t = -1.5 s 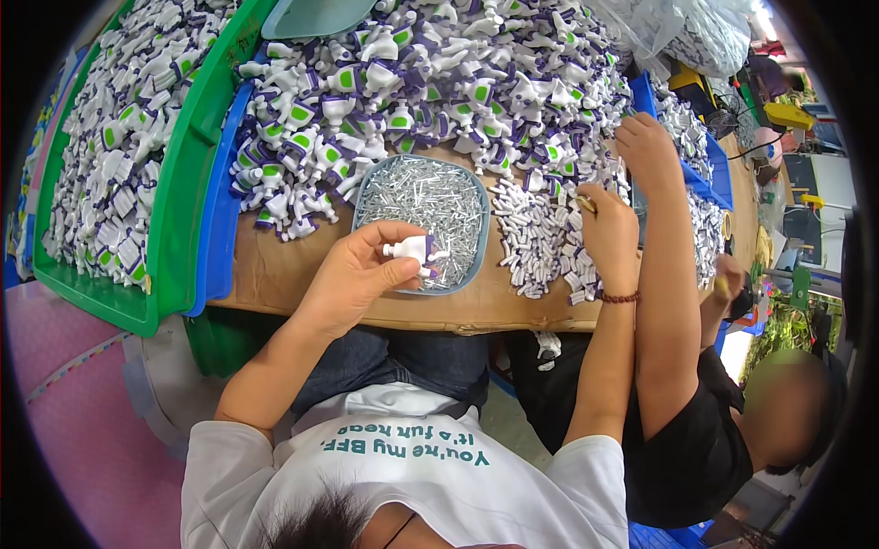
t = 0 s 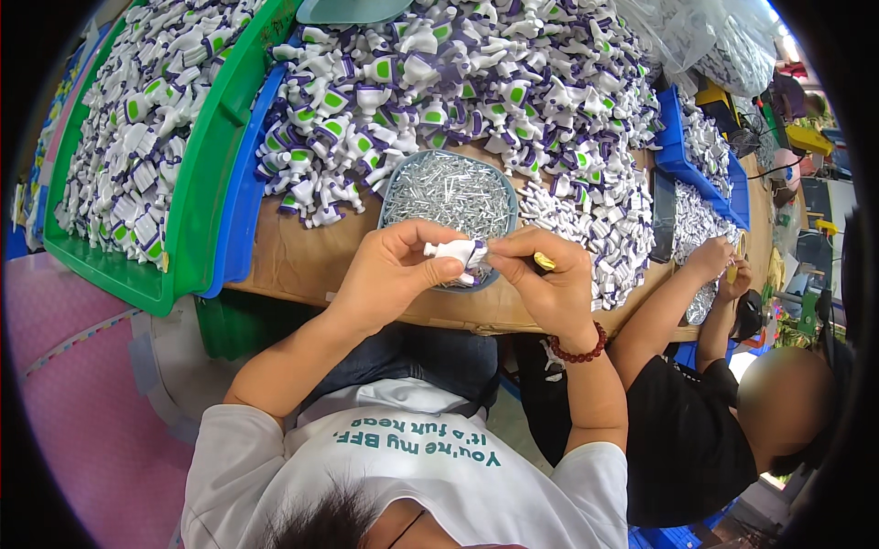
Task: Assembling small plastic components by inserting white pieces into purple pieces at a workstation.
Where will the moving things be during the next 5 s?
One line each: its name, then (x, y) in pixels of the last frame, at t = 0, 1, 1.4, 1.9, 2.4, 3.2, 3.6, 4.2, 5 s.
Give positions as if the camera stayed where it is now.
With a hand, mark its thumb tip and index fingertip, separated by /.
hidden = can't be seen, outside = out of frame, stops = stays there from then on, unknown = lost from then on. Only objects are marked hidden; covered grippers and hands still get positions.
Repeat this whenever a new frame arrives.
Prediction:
white and purple plastic toy torso: (457, 254) (462, 269) (436, 219) (454, 245) (440, 256) hidden hidden hidden hidden
white and purple plastic toy torso: hidden hidden hidden hidden hidden hidden hidden (372, 112) (434, 220)
small yellow-handled tool: (544, 261) (509, 271) (509, 230) (467, 281) (451, 273) (466, 253) (472, 246) (530, 231) (539, 254)
small metal pin: hidden hidden hidden hidden hidden hidden hidden (489, 223) (471, 237)
left hand: (458, 265)/(463, 243) (462, 276)/(452, 269) (437, 221)/(457, 240) (447, 232)/(466, 254) (436, 247)/(452, 274) (354, 147)/(356, 118) (363, 159)/(371, 141) (363, 125)/(365, 108) (438, 227)/(454, 202)
right hand: (496, 261)/(494, 251) (477, 263)/(473, 251) (498, 250)/(497, 194) (457, 294)/(457, 224) (446, 285)/(441, 238) (480, 254)/(478, 236) (478, 250)/(477, 242) (497, 238)/(488, 212) (490, 247)/(482, 230)

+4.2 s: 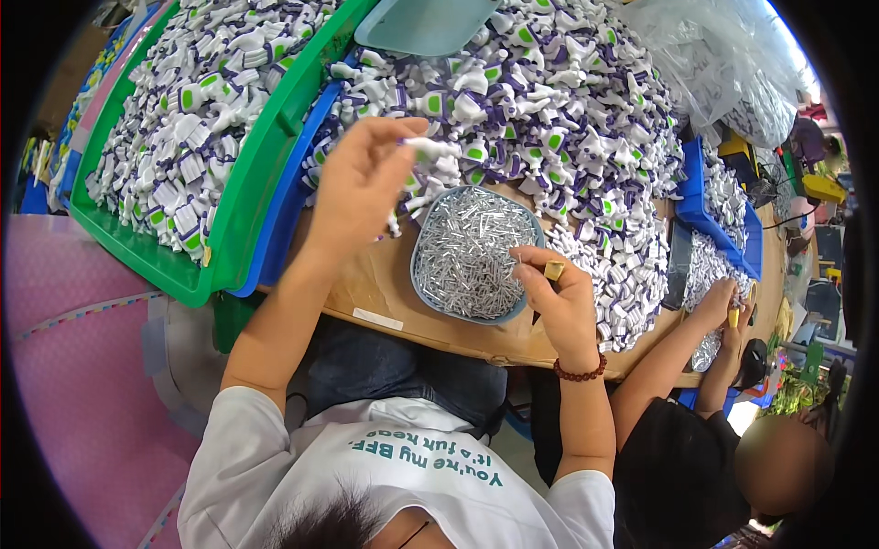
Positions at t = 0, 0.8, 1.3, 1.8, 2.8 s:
white and purple plastic toy torso: (423, 145) (469, 254) (479, 268) (474, 265) (474, 263)
small yellow-handled tool: (554, 272) (561, 295) (535, 305) (521, 310) (551, 237)
small metal pin: (516, 261) (500, 273) (497, 276) hidden hidden
left hand: (414, 156)/(417, 140) (473, 260)/(489, 239) (483, 281)/(488, 261) (480, 280)/(486, 257) (476, 267)/(489, 249)
right hand: (523, 276)/(517, 250) (516, 284)/(511, 268) (503, 291)/(501, 278) (503, 292)/(502, 276) (560, 239)/(557, 234)

